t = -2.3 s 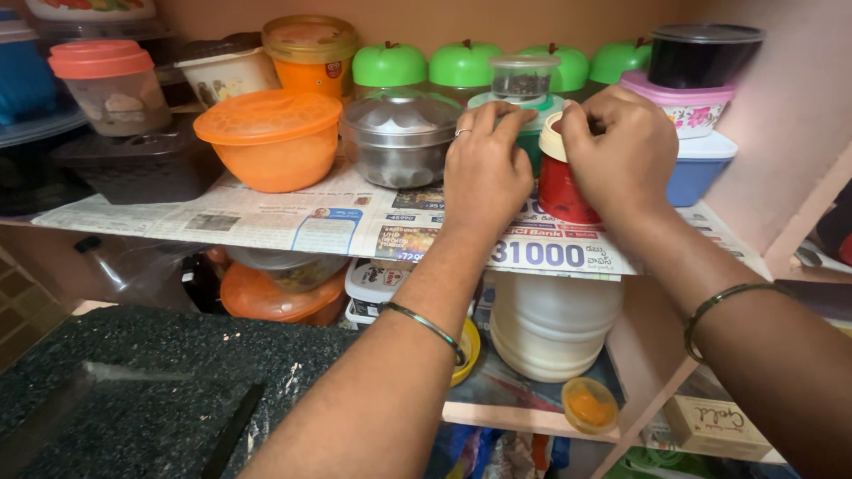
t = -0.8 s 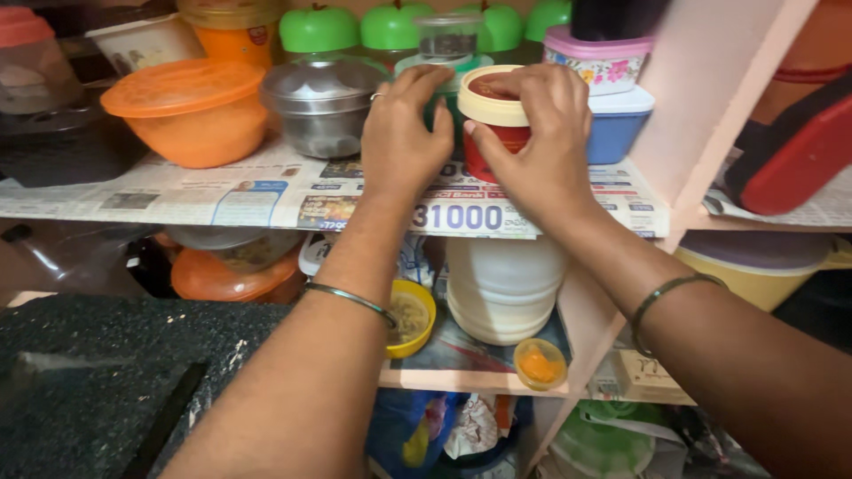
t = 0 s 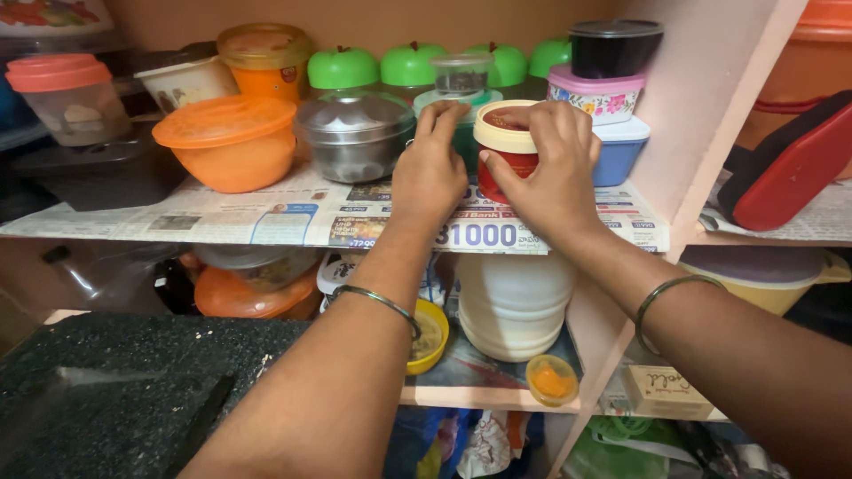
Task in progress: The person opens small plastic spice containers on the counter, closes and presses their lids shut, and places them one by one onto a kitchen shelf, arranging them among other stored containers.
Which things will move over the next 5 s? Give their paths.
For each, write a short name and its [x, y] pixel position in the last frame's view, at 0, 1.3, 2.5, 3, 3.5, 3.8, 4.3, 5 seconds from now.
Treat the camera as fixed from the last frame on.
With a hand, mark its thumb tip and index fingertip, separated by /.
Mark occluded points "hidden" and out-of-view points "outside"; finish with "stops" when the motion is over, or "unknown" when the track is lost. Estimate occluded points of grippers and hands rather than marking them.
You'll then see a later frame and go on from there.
clear jar with coral lid: [72, 100] [72, 100] [72, 100] [72, 100] [72, 100] [72, 100] [80, 89] [94, 76]
left hand: [452, 153]/[465, 106] [354, 209]/[339, 200] [253, 241]/[242, 207] [250, 245]/[244, 208] [227, 213]/[225, 197] [125, 142]/[136, 134] [80, 140]/[81, 125] [121, 177]/[125, 166]
right hand: [487, 159]/[507, 122] [302, 167]/[295, 150] [237, 206]/[240, 200] [237, 184]/[246, 198] [231, 183]/[234, 179] [165, 90]/[161, 79] [63, 79]/[78, 28] [59, 71]/[83, 29]

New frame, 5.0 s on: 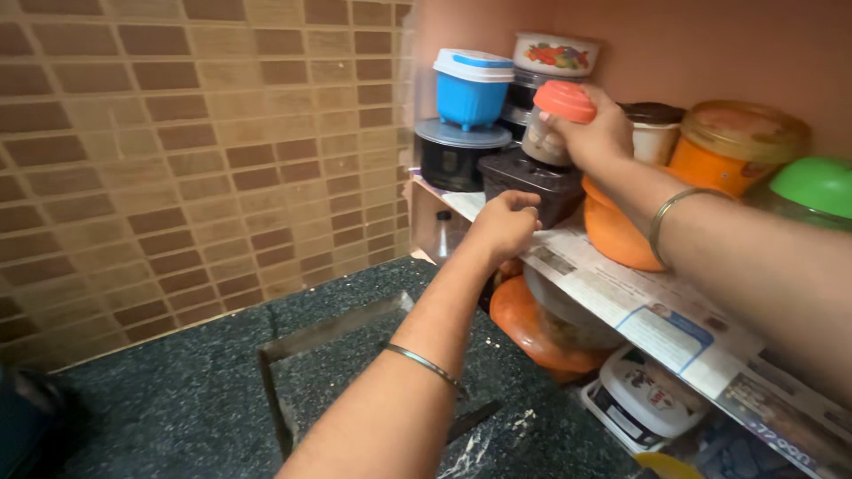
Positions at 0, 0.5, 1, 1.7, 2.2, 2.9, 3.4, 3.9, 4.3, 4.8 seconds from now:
clear jar with coral lid: [555, 124] [571, 124] [616, 118] [762, 226] outside outside outside outside outside outside
left hand: [531, 213]/[535, 203] [618, 273]/[597, 245] [612, 279]/[599, 257] [632, 212]/[694, 229] outside outside outside outside outside outside
right hand: [546, 119]/[580, 91] [561, 123]/[597, 92] [613, 117]/[655, 82] [776, 219]/[851, 167] outside outside outside outside outside outside

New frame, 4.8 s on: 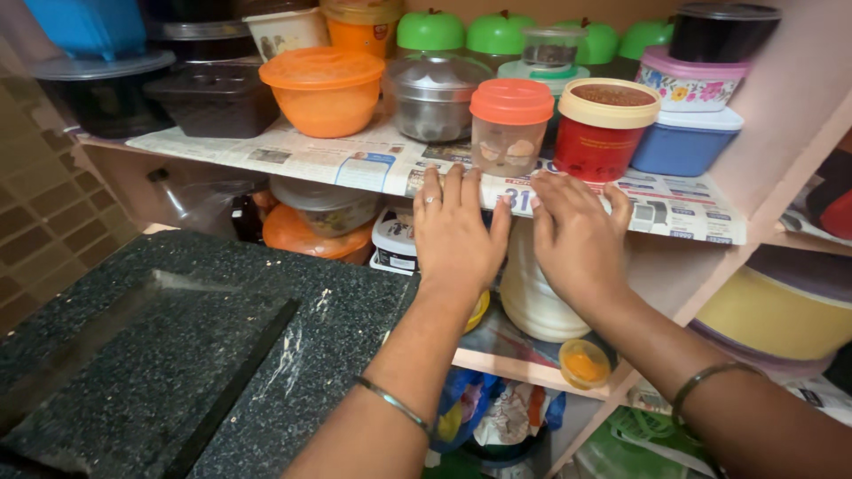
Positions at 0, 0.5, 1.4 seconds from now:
left hand: [505, 200]/[470, 168] [497, 207]/[473, 168] [475, 212]/[468, 171]
right hand: [539, 206]/[535, 186] [536, 213]/[537, 182] [553, 205]/[552, 189]

